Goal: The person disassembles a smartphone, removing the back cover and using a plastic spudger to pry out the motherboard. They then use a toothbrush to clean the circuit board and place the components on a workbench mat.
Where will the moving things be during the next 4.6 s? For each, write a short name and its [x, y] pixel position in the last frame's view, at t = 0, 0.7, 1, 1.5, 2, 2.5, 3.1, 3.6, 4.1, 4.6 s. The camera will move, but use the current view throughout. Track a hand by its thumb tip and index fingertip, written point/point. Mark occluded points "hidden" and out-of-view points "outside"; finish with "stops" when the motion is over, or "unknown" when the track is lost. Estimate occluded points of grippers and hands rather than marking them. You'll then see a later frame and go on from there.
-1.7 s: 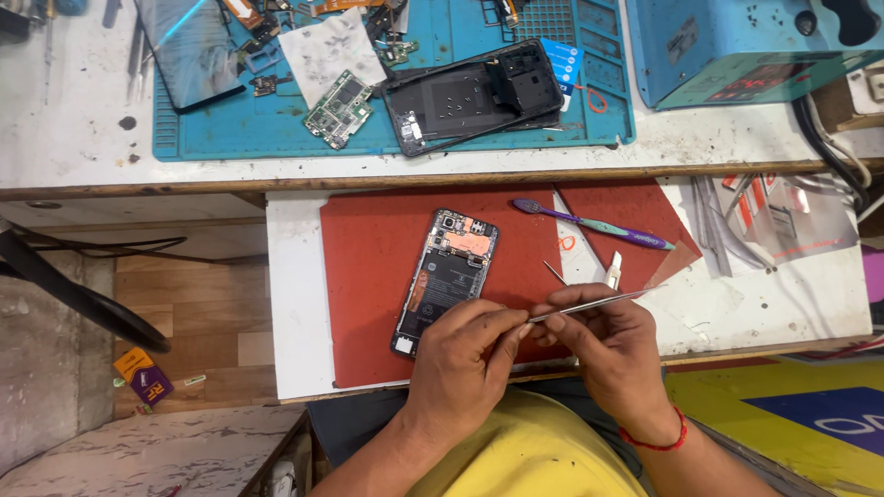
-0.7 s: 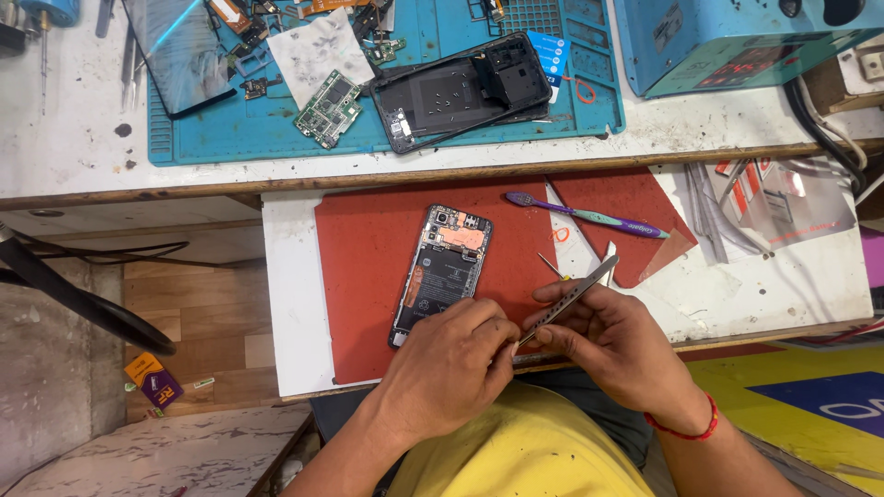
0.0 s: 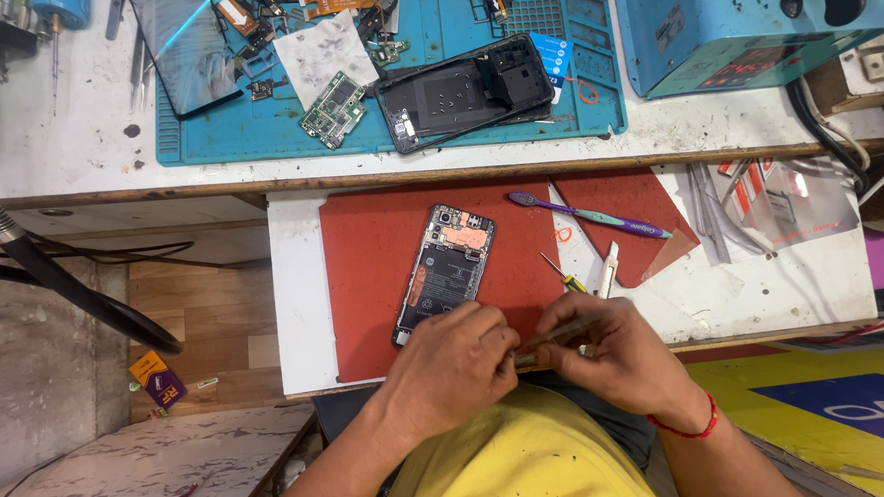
metal tweezers: [559, 333] [570, 298] [561, 307] [556, 293] [560, 303] [571, 293] [547, 316] [624, 280] [595, 299] [569, 305]
white-handled blade pry tool: [608, 273] [600, 250] [583, 254] stops
left hand: [511, 364]/[504, 348] [464, 315]/[446, 233] [458, 309]/[462, 261] [458, 303]/[464, 258] [458, 307]/[462, 259] [459, 307]/[464, 258] [455, 303]/[459, 256] [459, 308]/[452, 242] [467, 304]/[431, 235] [467, 306]/[433, 236]
right hand: [547, 352]/[541, 337] [537, 297]/[530, 282] [541, 308]/[533, 297] [538, 296]/[528, 281] [542, 305]/[538, 295] [548, 293]/[546, 284] [524, 301]/[520, 298] [588, 261]/[583, 260] [570, 295]/[559, 280] [562, 306]/[543, 286]

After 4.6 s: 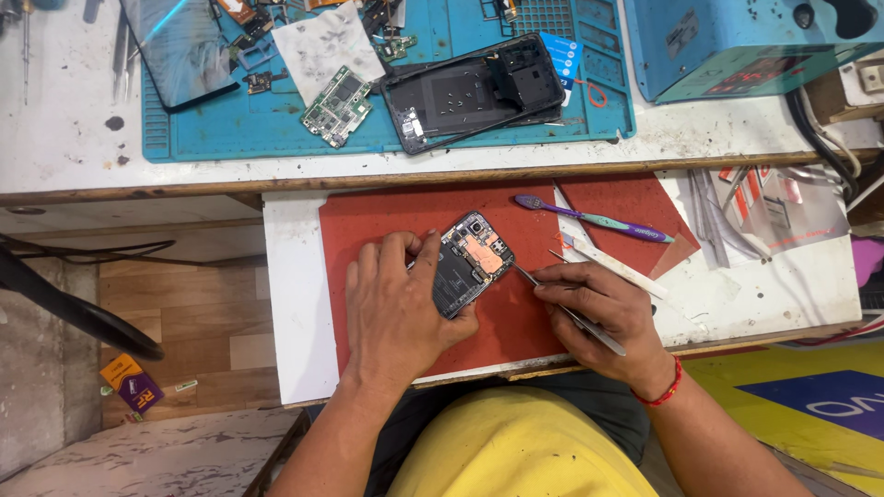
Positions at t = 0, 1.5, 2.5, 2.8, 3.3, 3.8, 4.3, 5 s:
opened smartphone with exposed battery and board: [454, 275] [451, 277] [439, 278] [439, 285] [482, 312] [484, 315] [487, 315] [487, 296]
metal tweezers: [569, 309] [584, 279] [569, 221] stops
white-handled blade pry tool: [617, 269] hidden [688, 309] [591, 303] [625, 307] [633, 325] [621, 328] [590, 272]
left hand: [465, 309]/[430, 238] [462, 311]/[427, 242] [471, 295]/[405, 226] [457, 295]/[426, 248] [490, 308]/[477, 280] [490, 310]/[476, 283] [492, 311]/[477, 285] [492, 289]/[439, 222]
right hand: [560, 310]/[542, 290] [576, 276]/[560, 258] [661, 308]/[649, 284] [551, 296]/[545, 281] [572, 294]/[569, 282] [573, 305]/[576, 294] [560, 298]/[569, 291] [556, 262]/[549, 261]

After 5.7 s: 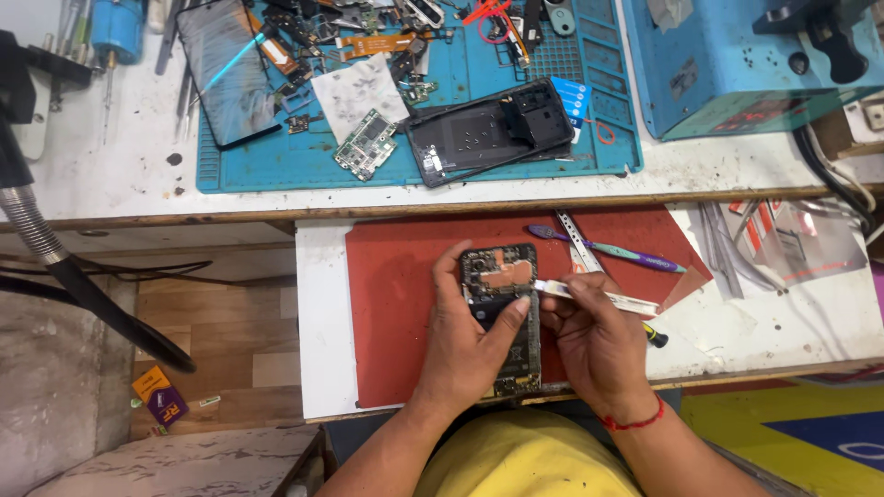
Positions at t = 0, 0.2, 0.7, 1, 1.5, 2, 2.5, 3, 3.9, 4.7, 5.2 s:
opened smartphone with exposed battery and board: [503, 322] [503, 329] [514, 344] [513, 346] [522, 355] [524, 349] [521, 343] [517, 339] stops
white-handled blade pry tool: [595, 297] [617, 306] [578, 314] [565, 312] [568, 283] [551, 333] [521, 309] [596, 264] [484, 161] [521, 267] [573, 278]
tiny phone camera module: hidden hidden hidden hidden hidden hidden hidden [541, 275] hidden [477, 124] [477, 124]
left hand: [519, 301]/[467, 243] [523, 306]/[472, 249] [538, 338]/[496, 272] [538, 334]/[499, 269] [540, 342]/[500, 275] [534, 343]/[497, 271] [531, 333]/[494, 261] [537, 316]/[492, 262] [531, 309]/[484, 255] [530, 312]/[483, 255] [532, 319]/[490, 255]
right hand: [584, 284]/[573, 285] [607, 292]/[597, 291] [532, 311]/[534, 299] [542, 313]/[530, 295] [536, 311]/[538, 298] [546, 341]/[523, 313] [539, 323]/[524, 300] [557, 279]/[551, 271] [506, 150]/[487, 124] [518, 286]/[513, 267] [556, 312]/[537, 260]

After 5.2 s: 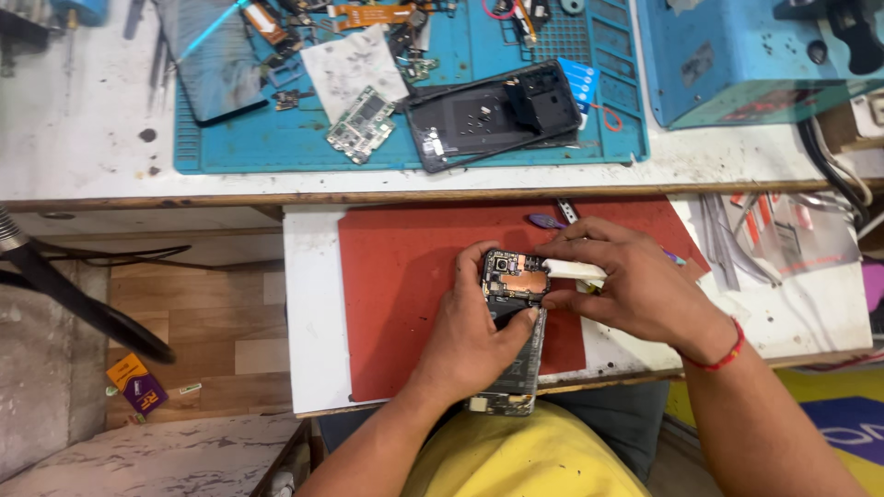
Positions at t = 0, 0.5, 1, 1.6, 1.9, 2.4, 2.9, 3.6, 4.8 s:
opened smartphone with exposed battery and board: [508, 331] [486, 351] [484, 352] [490, 341] [493, 337] [496, 322] [497, 318] [499, 319] [503, 336]
white-handled blade pry tool: [573, 271] [557, 308] [571, 365] [576, 298] [590, 291] [595, 276] [562, 254] [573, 269] [540, 267]
left hand: [530, 311]/[489, 244] [527, 340]/[515, 264] [522, 345]/[524, 277] [508, 328]/[465, 254] [509, 329]/[463, 273] [511, 318]/[478, 289] [504, 303]/[483, 278] [492, 300]/[488, 279] [512, 299]/[509, 289]
right hand: [554, 304]/[537, 251] [574, 325]/[535, 293] [574, 328]/[548, 304] [533, 317]/[532, 268] [533, 308]/[532, 290] [530, 295]/[531, 287] [530, 278]/[534, 291] [531, 296]/[530, 230] [547, 281]/[519, 263]

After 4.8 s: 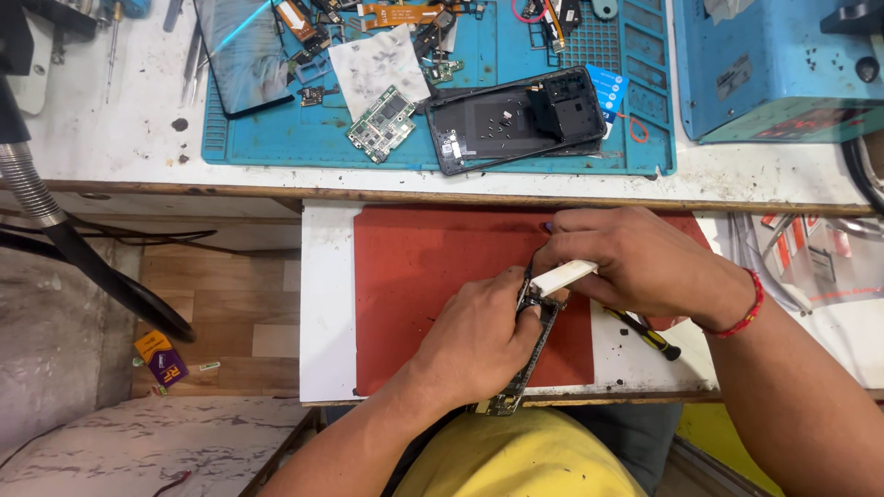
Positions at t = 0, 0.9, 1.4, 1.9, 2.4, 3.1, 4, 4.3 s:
opened smartphone with exposed battery and board: [519, 345] [519, 344] [513, 330] [512, 330] [515, 321] [514, 320] [529, 328] [538, 324]
white-handled blade pry tool: [562, 277] [541, 285] [577, 290] [572, 292] [594, 271] [595, 264] [598, 306] [597, 336]
left hand: [531, 308]/[529, 298] [528, 315]/[522, 299] [519, 302]/[520, 286] [517, 306]/[517, 293] [515, 298]/[519, 280] [510, 302]/[514, 285] [528, 315]/[523, 302] [540, 323]/[537, 301]
right hand: [568, 292]/[541, 272] [557, 299]/[539, 274] [556, 312]/[550, 258] [563, 311]/[559, 266] [555, 300]/[575, 248] [557, 284]/[551, 295] [569, 277]/[569, 270] [563, 282]/[571, 277]

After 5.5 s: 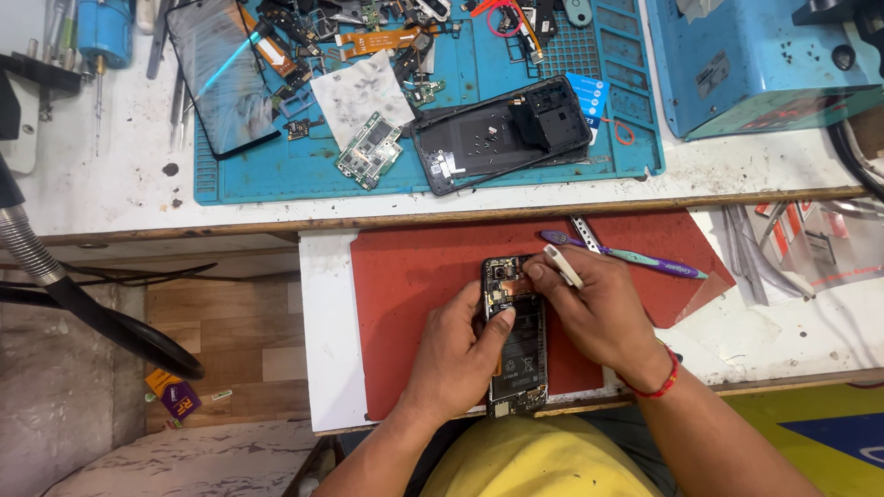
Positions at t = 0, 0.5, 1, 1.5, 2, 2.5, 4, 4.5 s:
white-handled blade pry tool: [562, 266] [552, 288] [559, 165] [555, 290] [517, 297] [520, 289] [552, 287] [555, 279]
right hand: [531, 272]/[527, 269] [531, 290]/[527, 268] [538, 174]/[542, 177] [546, 311]/[531, 263] [532, 311]/[528, 267] [526, 307]/[532, 267] [535, 306]/[540, 269] [537, 306]/[538, 268]

